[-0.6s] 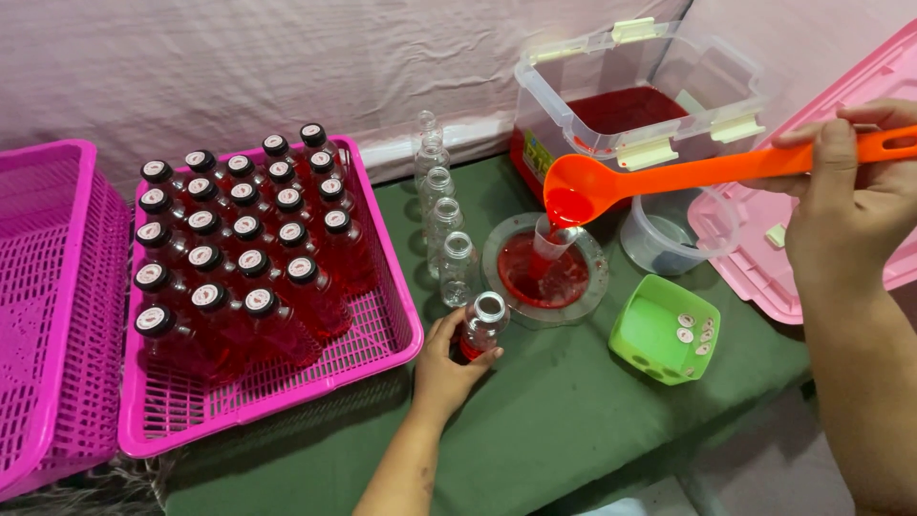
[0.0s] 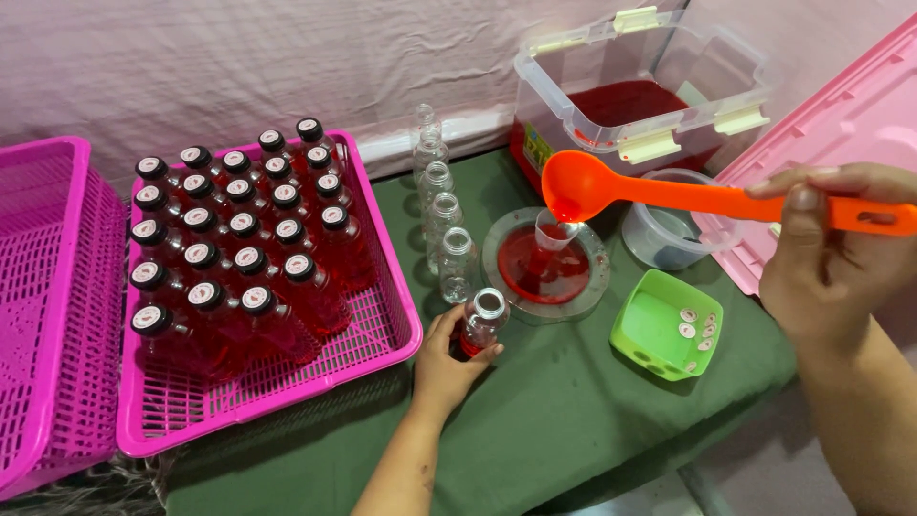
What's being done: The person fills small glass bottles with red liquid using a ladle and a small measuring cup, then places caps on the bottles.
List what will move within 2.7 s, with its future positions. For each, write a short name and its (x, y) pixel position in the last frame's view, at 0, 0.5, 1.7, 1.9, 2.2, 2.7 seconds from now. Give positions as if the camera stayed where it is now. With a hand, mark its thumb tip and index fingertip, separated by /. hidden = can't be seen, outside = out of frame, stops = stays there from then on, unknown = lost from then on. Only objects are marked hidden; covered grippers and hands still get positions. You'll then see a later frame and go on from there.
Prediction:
orange plastic ladle: (695, 198) (660, 233) (628, 258) (622, 268) stops
right hand: (812, 182)/(826, 183) (759, 260)/(784, 255) (699, 271)/(742, 257) (679, 271)/(722, 236) (553, 263)/(591, 211) (534, 253)/(556, 215)

